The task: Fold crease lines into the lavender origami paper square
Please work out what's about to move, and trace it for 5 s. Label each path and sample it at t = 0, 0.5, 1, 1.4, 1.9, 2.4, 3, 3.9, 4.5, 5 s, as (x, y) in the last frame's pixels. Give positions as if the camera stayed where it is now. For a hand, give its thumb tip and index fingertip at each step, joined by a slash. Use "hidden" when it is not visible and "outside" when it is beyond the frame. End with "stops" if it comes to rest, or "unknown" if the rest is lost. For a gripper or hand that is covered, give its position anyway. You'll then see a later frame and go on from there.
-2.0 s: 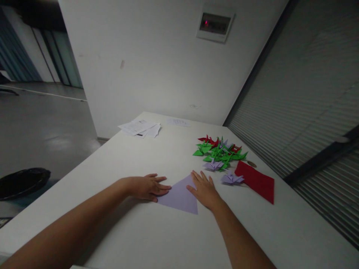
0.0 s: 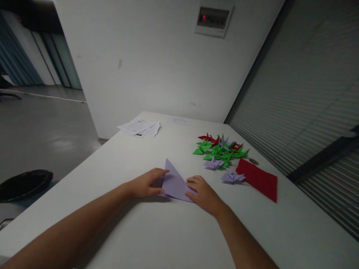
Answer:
lavender origami paper square: (176, 185) (175, 187) (179, 192) (175, 189) (186, 188) (184, 182) (188, 184) (190, 187) (188, 188) (181, 189)
left hand: (163, 194)/(169, 172) (171, 204)/(181, 179) (175, 218)/(188, 197) (173, 222)/(185, 199) (168, 221)/(181, 201) (169, 202)/(172, 189) (169, 216)/(179, 196) (167, 219)/(180, 198) (167, 219)/(180, 197) (168, 206)/(177, 193)
right hand: (185, 193)/(183, 185) (189, 188)/(180, 189) (197, 177)/(190, 174) (184, 195)/(184, 177) (197, 178)/(197, 175) (200, 191)/(198, 183) (199, 185)/(199, 179) (202, 186)/(197, 175) (194, 186)/(190, 174) (188, 193)/(182, 180)

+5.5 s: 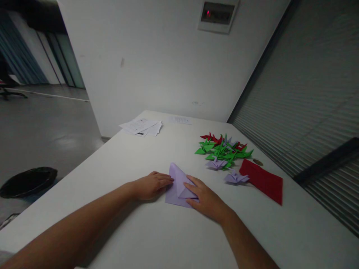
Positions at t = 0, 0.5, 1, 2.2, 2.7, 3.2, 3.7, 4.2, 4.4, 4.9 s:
left hand: (166, 190)/(176, 187) (166, 196)/(174, 187) (164, 201)/(172, 193) (162, 208)/(172, 198) stops
right hand: (188, 201)/(183, 183) (185, 204)/(180, 187) (182, 209)/(177, 190) (183, 230)/(174, 196) (183, 236)/(173, 198) (184, 239)/(172, 199) (184, 238)/(175, 194) unknown

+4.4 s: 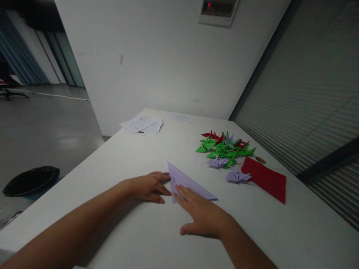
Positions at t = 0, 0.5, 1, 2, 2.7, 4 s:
left hand: (162, 206)/(172, 197) (162, 208)/(172, 198) (161, 208)/(171, 199) (161, 208)/(171, 198) (161, 207)/(171, 198) (169, 194)/(179, 188)

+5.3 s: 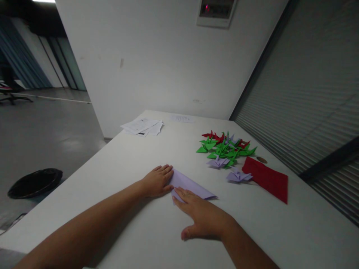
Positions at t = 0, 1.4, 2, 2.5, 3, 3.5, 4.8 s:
lavender origami paper square: (185, 185) (180, 184) (180, 183) (180, 183) (181, 185) (182, 199) (186, 180)
left hand: (172, 188)/(174, 172) (172, 189)/(170, 172) (169, 185)/(167, 171) (168, 185)/(167, 171) (167, 186)/(174, 179) (163, 190)/(178, 191) (170, 178)/(166, 169)
right hand: (183, 240)/(173, 198) (179, 199)/(187, 180) (185, 195)/(195, 180) (190, 193)/(204, 182) (198, 183)/(202, 186) (189, 191)/(190, 189) (192, 175)/(195, 180)

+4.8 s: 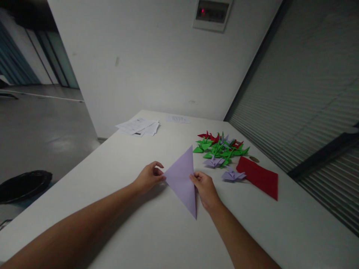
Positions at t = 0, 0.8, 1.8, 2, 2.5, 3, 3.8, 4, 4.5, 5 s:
lavender origami paper square: (183, 179) (180, 183) (180, 187) (181, 187) (180, 187) (178, 176) (178, 178) (178, 175) (178, 181) (177, 179)
left hand: (167, 178)/(163, 170) (165, 176)/(158, 172) (159, 181)/(164, 176) (164, 184)/(166, 176) (168, 182)/(170, 177) (165, 171)/(163, 167) (157, 167)/(155, 164) (158, 168)/(156, 164) (158, 167)/(157, 166) (157, 166)/(156, 167)
right hand: (189, 175)/(192, 180) (188, 177)/(190, 183) (188, 185)/(186, 184) (192, 183)/(188, 183) (191, 181)/(189, 181) (193, 173)/(188, 172) (199, 174)/(204, 171) (197, 177)/(198, 171) (199, 175)/(198, 174) (199, 175)/(199, 175)

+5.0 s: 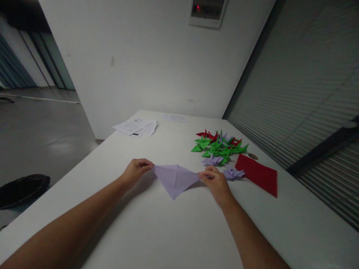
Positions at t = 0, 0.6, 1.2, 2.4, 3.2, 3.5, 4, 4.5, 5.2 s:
lavender origami paper square: (176, 179) (172, 182) (174, 189) (179, 196) (178, 189) (178, 191) (177, 194) (177, 193) (179, 195)
left hand: (155, 167)/(154, 168) (153, 165)/(153, 167) (168, 200)/(174, 186) (161, 203)/(173, 205) (161, 192)/(167, 190) (158, 194)/(168, 188) (157, 195)/(167, 190) (158, 199)/(167, 192) (161, 201)/(167, 196)
right hand: (197, 174)/(198, 174) (196, 177)/(197, 176) (192, 187)/(196, 188) (195, 178)/(197, 170) (206, 196)/(196, 192) (201, 193)/(193, 187) (194, 183)/(191, 174) (194, 182)/(193, 171) (200, 187)/(196, 172)

